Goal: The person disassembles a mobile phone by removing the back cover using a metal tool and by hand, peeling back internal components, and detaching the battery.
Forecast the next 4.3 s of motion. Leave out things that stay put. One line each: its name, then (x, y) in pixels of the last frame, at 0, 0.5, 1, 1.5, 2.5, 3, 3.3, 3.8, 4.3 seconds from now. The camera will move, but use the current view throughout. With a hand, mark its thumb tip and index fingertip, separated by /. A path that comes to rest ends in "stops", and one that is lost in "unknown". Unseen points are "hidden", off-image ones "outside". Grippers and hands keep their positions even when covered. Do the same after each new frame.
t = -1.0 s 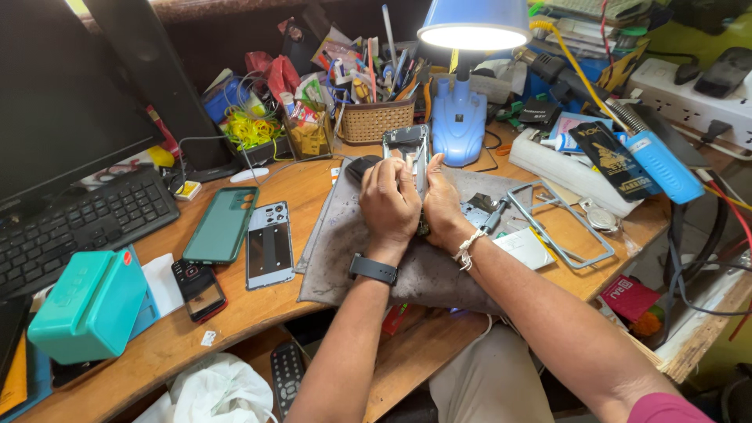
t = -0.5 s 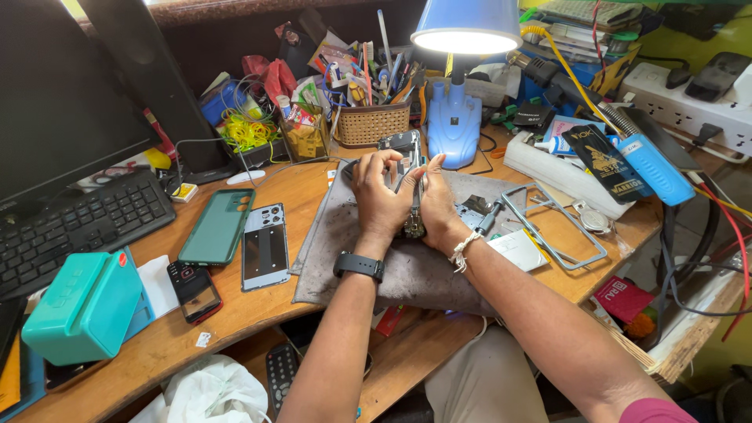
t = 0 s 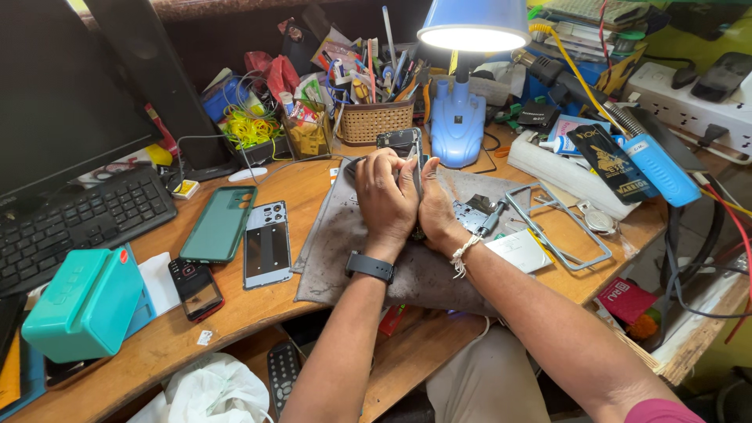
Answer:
opened phone chassis with circuit board: (409, 172) (402, 173) (403, 177) (403, 179) (404, 178) (401, 181) (398, 182) (383, 182) (347, 177)
left hand: (413, 158)/(400, 168) (401, 157)/(392, 167) (387, 157)/(384, 165) (383, 161)/(386, 170) (396, 160)/(386, 171) (391, 161)/(371, 152) (380, 164)/(391, 155) (356, 161)/(385, 153) (309, 177)/(342, 152)
right hand: (438, 160)/(397, 170) (426, 161)/(394, 177) (434, 156)/(402, 163) (432, 156)/(397, 164) (433, 153)/(399, 166) (433, 151)/(400, 160) (395, 181)/(392, 170) (405, 169)/(416, 147) (383, 196)/(381, 190)

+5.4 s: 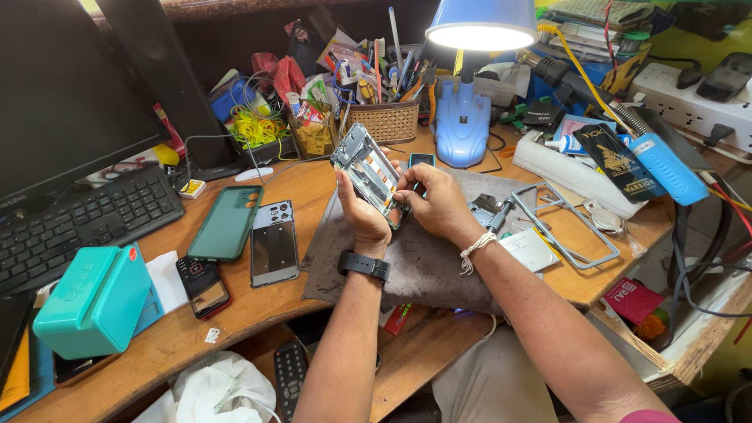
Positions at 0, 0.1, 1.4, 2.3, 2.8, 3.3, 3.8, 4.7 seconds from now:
opened phone chassis with circuit board: (370, 175) (371, 176) (371, 184) (390, 192) (384, 192) (366, 188) (375, 153) (432, 158)
left hand: (334, 173)/(368, 147) (333, 172)/(367, 147) (327, 168)/(371, 150) (345, 161)/(399, 160) (329, 163)/(385, 156) (306, 176)/(345, 151) (314, 173)/(353, 155) (295, 182)/(351, 145)
right hand: (397, 195)/(405, 189) (398, 195)/(405, 190) (403, 208)/(399, 196) (429, 167)/(436, 169) (425, 165)/(431, 159) (382, 232)/(387, 191) (393, 211)/(401, 155) (447, 194)/(459, 142)

